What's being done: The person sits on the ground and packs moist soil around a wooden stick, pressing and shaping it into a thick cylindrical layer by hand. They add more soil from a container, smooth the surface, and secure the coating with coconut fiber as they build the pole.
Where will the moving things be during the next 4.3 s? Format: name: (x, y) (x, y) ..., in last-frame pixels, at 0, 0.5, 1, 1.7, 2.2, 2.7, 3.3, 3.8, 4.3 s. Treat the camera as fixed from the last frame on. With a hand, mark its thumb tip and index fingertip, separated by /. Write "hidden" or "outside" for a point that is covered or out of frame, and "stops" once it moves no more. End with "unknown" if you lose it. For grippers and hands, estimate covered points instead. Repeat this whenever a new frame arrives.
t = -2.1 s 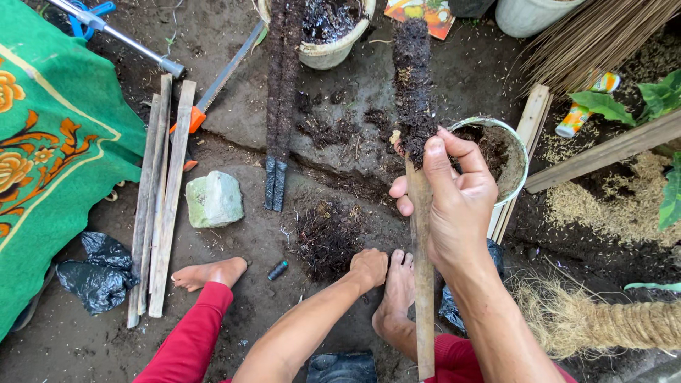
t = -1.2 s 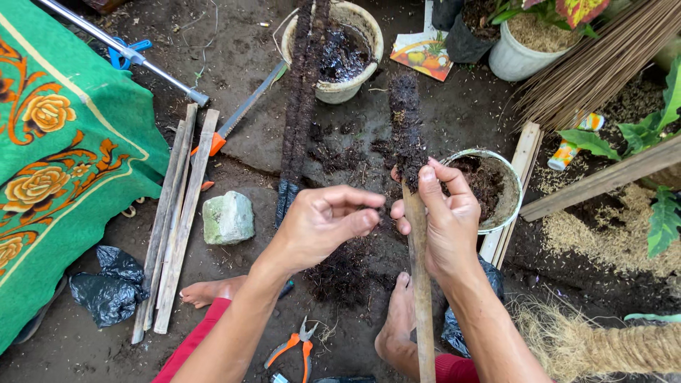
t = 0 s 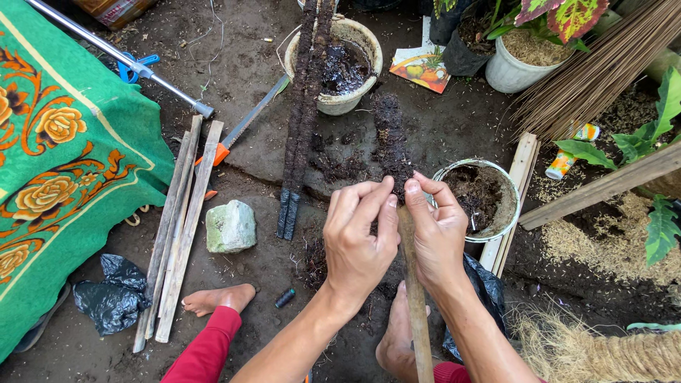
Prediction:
wooden stick with dark soil-coated end: (408, 236) (404, 240) (404, 237) (396, 241) (397, 244) (389, 244) (391, 246) (388, 244) (397, 244)
left hand: (391, 198)/(387, 178) (390, 197)/(386, 178) (382, 198)/(375, 172) (378, 201)/(379, 171) (356, 189)/(402, 165) (360, 189)/(394, 172) (363, 189)/(395, 171) (357, 189)/(392, 172) (317, 179)/(328, 134)
right hand: (411, 187)/(410, 179) (402, 196)/(406, 178) (403, 192)/(407, 177) (391, 201)/(394, 183) (390, 196)/(389, 183) (380, 199)/(383, 188) (381, 199)/(384, 190) (377, 203)/(384, 191) (385, 190)/(390, 185)

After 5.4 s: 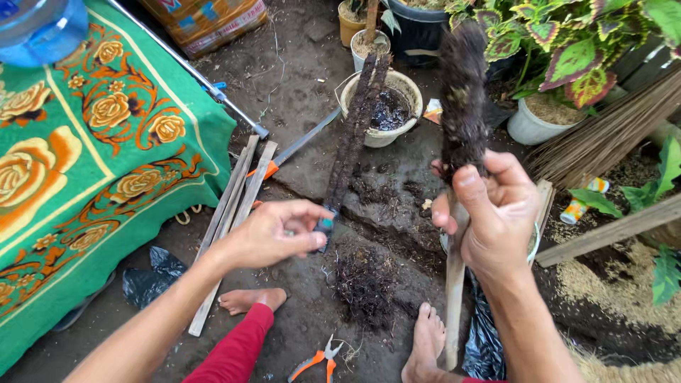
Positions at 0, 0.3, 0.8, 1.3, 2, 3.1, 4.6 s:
wooden stick with dark soil-coated end: (459, 218) (514, 243) (588, 327) outside (625, 360) (653, 348) (651, 326)
black thread spool with teal core: (322, 233) (337, 228) (427, 324) (425, 254) (433, 236) (419, 235) (455, 167)
left hand: (316, 240)/(325, 218) (332, 232)/(356, 206) (411, 366)/(444, 315) (431, 263)/(464, 239) (439, 232)/(466, 216) (421, 210)/(442, 208) (474, 201)/(454, 165)
right hand: (467, 170)/(469, 159) (467, 190)/(479, 159) (447, 275)/(450, 261) (460, 360)/(459, 327) (475, 321)/(490, 264) (510, 290)/(539, 245) (480, 311)/(477, 284)

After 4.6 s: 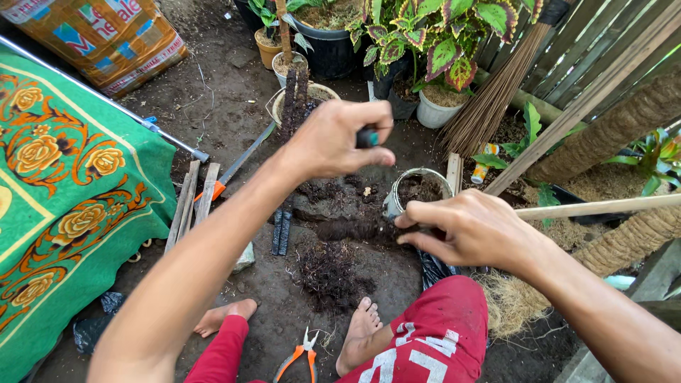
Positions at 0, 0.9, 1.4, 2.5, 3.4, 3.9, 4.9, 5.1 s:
wooden stick with dark soil-coated end: (511, 216) (512, 218) (520, 226) (513, 228) (511, 230) (510, 233) (504, 234) (505, 238)
black thread spool with teal core: (366, 138) (351, 168) (395, 265) (380, 206) (351, 196) (374, 234) (353, 236) (371, 254)
left hand: (388, 163)/(367, 139) (383, 184)/(357, 173) (410, 261)/(403, 260) (378, 203)/(381, 192) (388, 213)/(364, 208) (371, 219)/(371, 213) (381, 232)/(368, 230) (396, 246)/(384, 251)
right hand: (409, 243)/(403, 225) (415, 241)/(414, 217) (424, 212)/(415, 184) (412, 245)/(399, 220) (413, 255)/(397, 232) (413, 248)/(392, 220) (407, 236)/(391, 206) (406, 228)/(400, 199)

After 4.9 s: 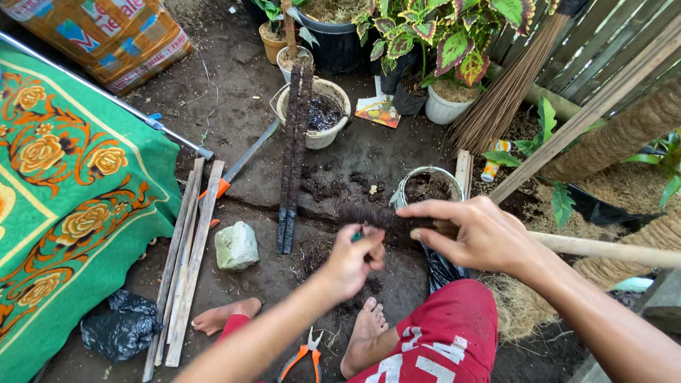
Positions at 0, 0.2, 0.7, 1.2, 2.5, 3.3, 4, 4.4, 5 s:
wooden stick with dark soil-coated end: (518, 238) (519, 243) (514, 238) (513, 240) (517, 253) (516, 256) (514, 260) (506, 246) (511, 250)
black thread spool with teal core: (359, 237) (378, 257) (361, 216) (385, 237) (376, 283) (389, 280) (374, 277) (368, 207) (398, 287)
left hand: (387, 233)/(374, 231) (403, 249)/(390, 254) (385, 214)/(371, 215) (381, 240)/(385, 233) (410, 275)/(397, 284) (419, 274)/(402, 280) (402, 256)/(388, 272) (387, 222)/(370, 211) (420, 281)/(406, 282)
right hand: (415, 240)/(399, 207) (414, 231)/(408, 200) (410, 256)/(391, 228) (409, 248)/(397, 226) (419, 227)/(427, 205) (415, 234)/(422, 214) (412, 241)/(418, 217) (409, 266)/(404, 244) (414, 240)/(422, 220)

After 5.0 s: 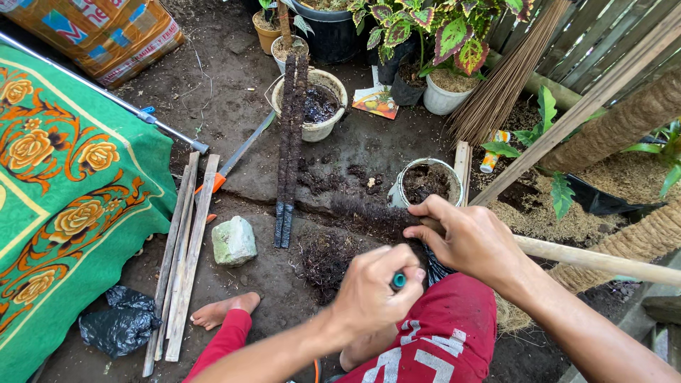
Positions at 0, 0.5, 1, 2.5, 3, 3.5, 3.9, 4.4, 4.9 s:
black thread spool with teal core: (397, 281) (363, 229) (403, 284) (376, 281) (354, 202) (402, 297) (357, 212) (403, 282) (365, 266)
left hand: (420, 275)/(405, 276) (388, 239)/(378, 236) (404, 274)/(403, 270) (406, 265)/(390, 277) (386, 224)/(359, 213) (417, 301)/(401, 290) (391, 223)/(369, 222) (410, 278)/(408, 273) (394, 255)/(381, 264)
right hand: (413, 233)/(421, 212) (414, 262)/(407, 233) (419, 239)/(408, 222) (416, 230)/(418, 215) (407, 271)/(413, 252) (416, 236)/(416, 220) (411, 266)/(409, 246) (413, 237)/(415, 223) (415, 239)/(413, 217)

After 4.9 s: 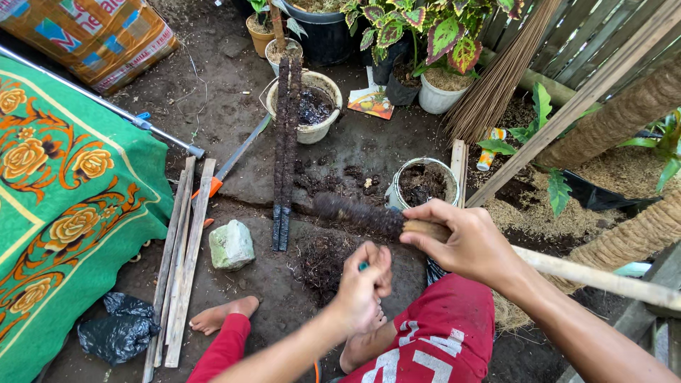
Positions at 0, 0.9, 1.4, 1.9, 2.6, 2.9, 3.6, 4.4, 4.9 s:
wooden stick with dark soil-coated end: (511, 253) (506, 251) (515, 255) (509, 257) (501, 264) (503, 282) (508, 269) (506, 264) (508, 270)
black thread spool with teal core: (363, 267) (394, 285) (348, 253) (343, 240) (336, 224) (338, 259) (342, 263) (376, 280) (361, 275)
left hand: (391, 256)/(378, 265) (407, 283)/(397, 281) (388, 247)/(368, 259) (373, 230)/(359, 238) (368, 234)/(352, 239) (362, 246)/(356, 260) (374, 249)/(361, 263) (394, 278)/(382, 279) (393, 261)/(380, 277)
right hand: (411, 239)/(409, 218) (406, 237)/(408, 220) (419, 239)/(411, 211) (405, 251)/(398, 225) (396, 270)/(389, 247) (399, 244)/(395, 224) (410, 238)/(408, 218) (407, 248)/(407, 227) (410, 242)/(415, 220)

